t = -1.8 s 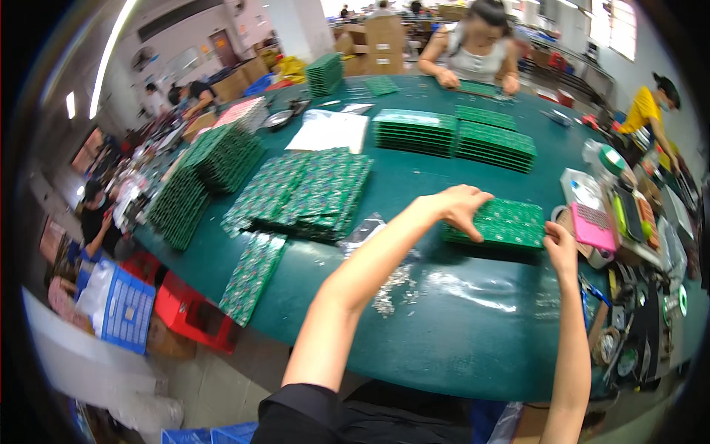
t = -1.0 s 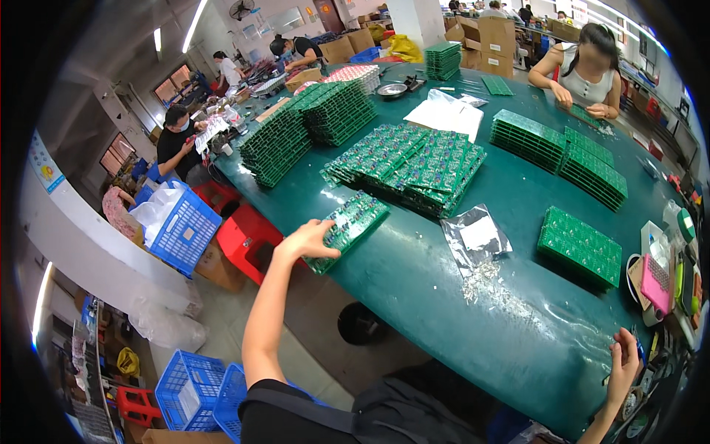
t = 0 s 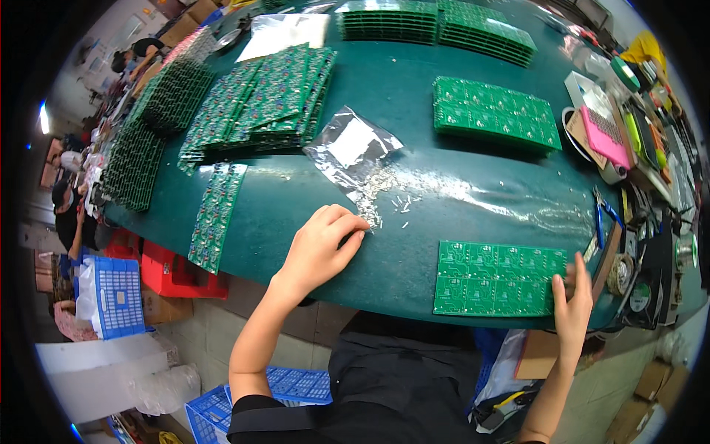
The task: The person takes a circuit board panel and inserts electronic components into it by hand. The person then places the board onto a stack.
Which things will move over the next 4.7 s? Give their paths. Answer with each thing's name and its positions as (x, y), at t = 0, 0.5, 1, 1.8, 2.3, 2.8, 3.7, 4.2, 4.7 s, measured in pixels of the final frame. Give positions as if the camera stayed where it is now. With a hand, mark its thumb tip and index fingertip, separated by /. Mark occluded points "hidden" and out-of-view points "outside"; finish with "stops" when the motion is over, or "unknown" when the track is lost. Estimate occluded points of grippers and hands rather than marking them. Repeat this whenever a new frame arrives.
green circuit board panel: (501, 280) (492, 273) (529, 256) (493, 276) stops
left hand: (357, 233)/(362, 227) (406, 231)/(406, 226) (427, 256)/(427, 248) (447, 296)/(448, 276) (406, 207)/(408, 197) (405, 209)/(404, 203) (411, 203)/(418, 198) (466, 259)/(461, 245) (439, 236)/(442, 227)
right hand: (560, 279)/(574, 255) (448, 304)/(462, 266) (476, 293)/(495, 262) (451, 291)/(457, 285) (453, 275)/(457, 269) (457, 275)/(459, 270) (476, 271)/(476, 259) (471, 266)/(475, 254) (487, 272)/(490, 264)

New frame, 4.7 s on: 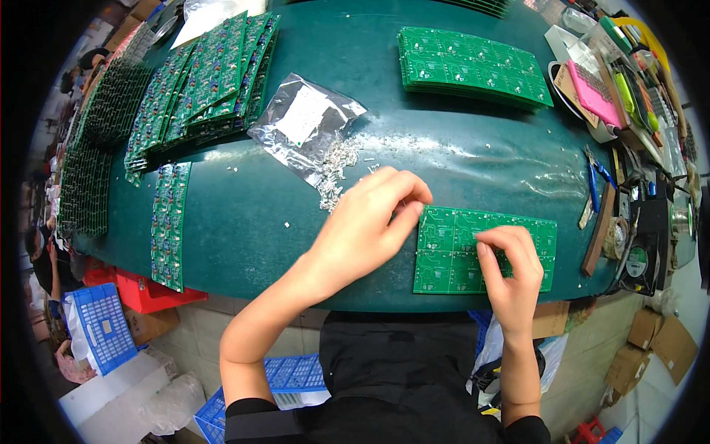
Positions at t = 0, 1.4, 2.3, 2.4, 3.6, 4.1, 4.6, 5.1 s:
left hand: (420, 211)/(422, 200) (375, 176)/(378, 164) (438, 242)/(442, 223) (445, 249)/(449, 227) (358, 175)/(360, 166) (442, 230)/(440, 221) (489, 254)/(487, 233) (504, 272)/(503, 255)
right hand: (480, 246)/(483, 237) (471, 249)/(476, 247) (479, 252)/(480, 242) (481, 253)/(483, 241) (499, 252)/(504, 250) (496, 253)/(502, 251) (498, 267)/(508, 256) (511, 275)/(519, 271)

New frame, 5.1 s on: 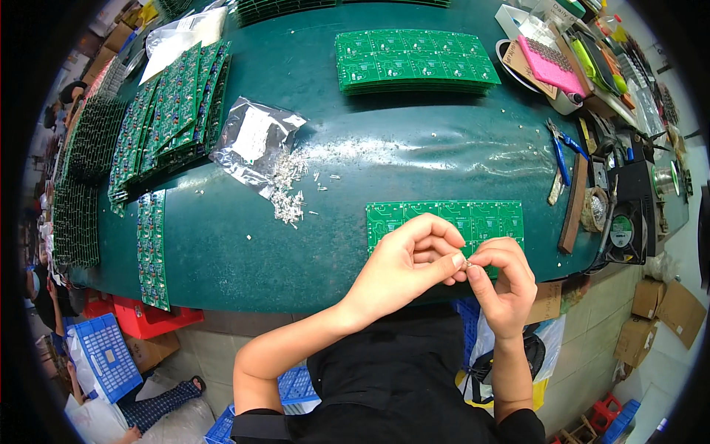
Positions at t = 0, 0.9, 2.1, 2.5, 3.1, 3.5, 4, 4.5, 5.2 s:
left hand: (459, 260)/(458, 242) (289, 207)/(286, 201) (481, 265)/(482, 250) (487, 265)/(484, 256) (497, 265)/(494, 250) (501, 261)/(491, 256) (498, 256)/(490, 256) (497, 265)/(488, 259) (493, 260)/(496, 246)
right hand: (472, 262)/(479, 257) (490, 241)/(494, 235) (482, 263)/(489, 256) (493, 262)/(500, 254) (508, 260)/(513, 252) (499, 265)/(508, 256) (495, 266)/(505, 256) (498, 269)/(507, 262) (519, 254)/(525, 249)

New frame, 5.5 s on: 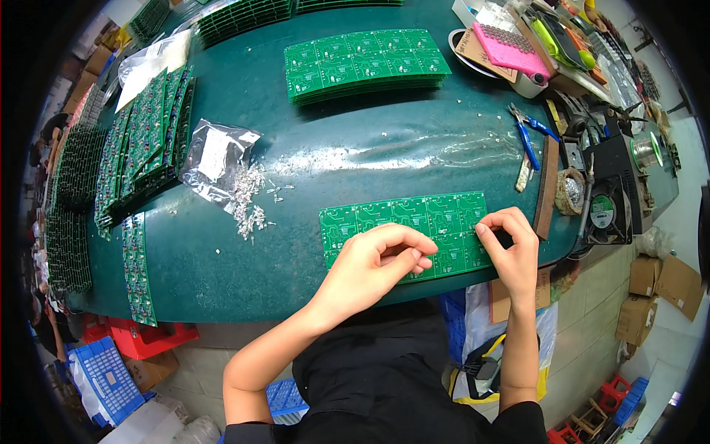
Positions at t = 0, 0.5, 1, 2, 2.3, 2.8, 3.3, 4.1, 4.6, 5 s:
black smartphone: (561, 39) (561, 39) (561, 39) (561, 39) (561, 39) (561, 39) (561, 39) (572, 38) (592, 66) (575, 51)
left hand: (420, 254)/(430, 247) (414, 254)/(422, 249) (415, 256)/(421, 251) (410, 260)/(418, 256) (397, 254)/(399, 244) (367, 246)/(371, 235) (298, 224)/(304, 216) (320, 222)/(327, 213) (321, 232)/(330, 225) (312, 226)/(319, 221)
right hand: (481, 227)/(485, 224) (478, 229)/(483, 227) (476, 229)/(482, 229) (573, 61)/(573, 51) (578, 61)/(579, 50) (589, 68)/(584, 54) (568, 47)/(581, 47) (565, 56)/(600, 47) (579, 90)/(620, 84) (563, 63)/(597, 61)

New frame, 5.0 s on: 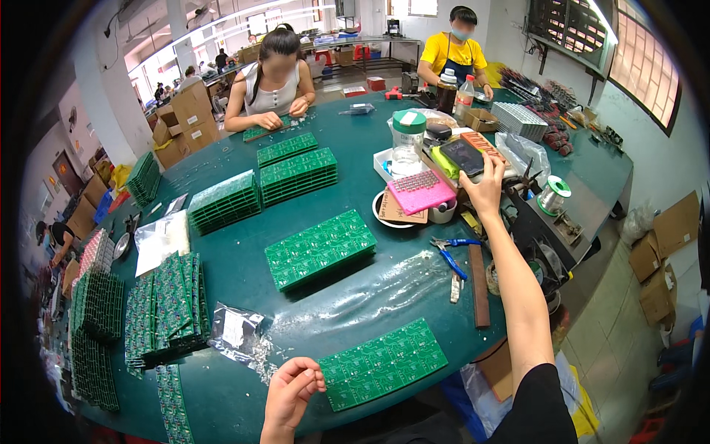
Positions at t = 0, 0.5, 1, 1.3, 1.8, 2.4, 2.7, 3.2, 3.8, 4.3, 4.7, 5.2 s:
left hand: (309, 370)/(312, 366) (306, 374)/(312, 369) (351, 389)/(345, 372) (345, 409)/(341, 394) (317, 407)/(315, 403) (270, 370)/(266, 369) (271, 373)/(264, 373) (289, 384)/(288, 377) (313, 394)/(316, 387) (348, 402)/(346, 385) (280, 369)/(277, 361) (279, 370)/(275, 368)
right hand: (460, 174)/(484, 151) (463, 174)/(474, 155) (359, 391)/(359, 382) (350, 404)/(352, 397) (354, 405)/(354, 401) (356, 403)/(354, 399) (355, 404)/(352, 401) (357, 405)/(351, 402) (354, 405)/(348, 401) (359, 403)/(358, 395) (377, 394)/(378, 391) (377, 394)/(379, 392)

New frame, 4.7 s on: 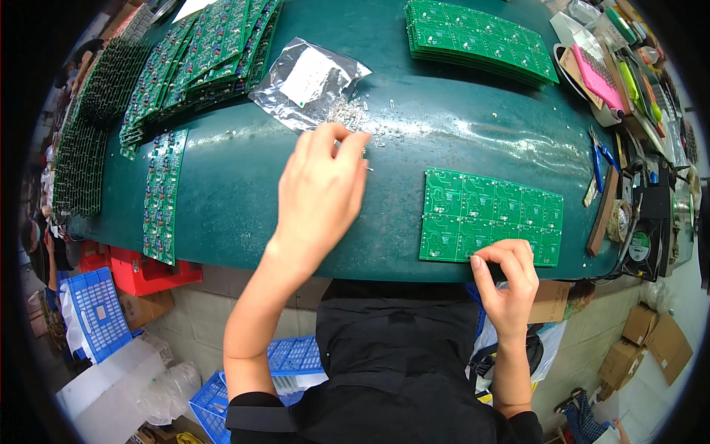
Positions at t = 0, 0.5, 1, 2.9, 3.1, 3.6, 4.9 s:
left hand: (363, 162)/(367, 148) (355, 164)/(350, 157) (356, 164)/(355, 154) (366, 144)/(368, 118) (360, 140)/(355, 130) (368, 140)/(364, 134) (450, 221)/(443, 207)
right hand: (474, 259)/(482, 257) (472, 259)/(480, 259) (467, 260)/(475, 261) (503, 261)/(509, 260) (499, 261)/(505, 260) stops

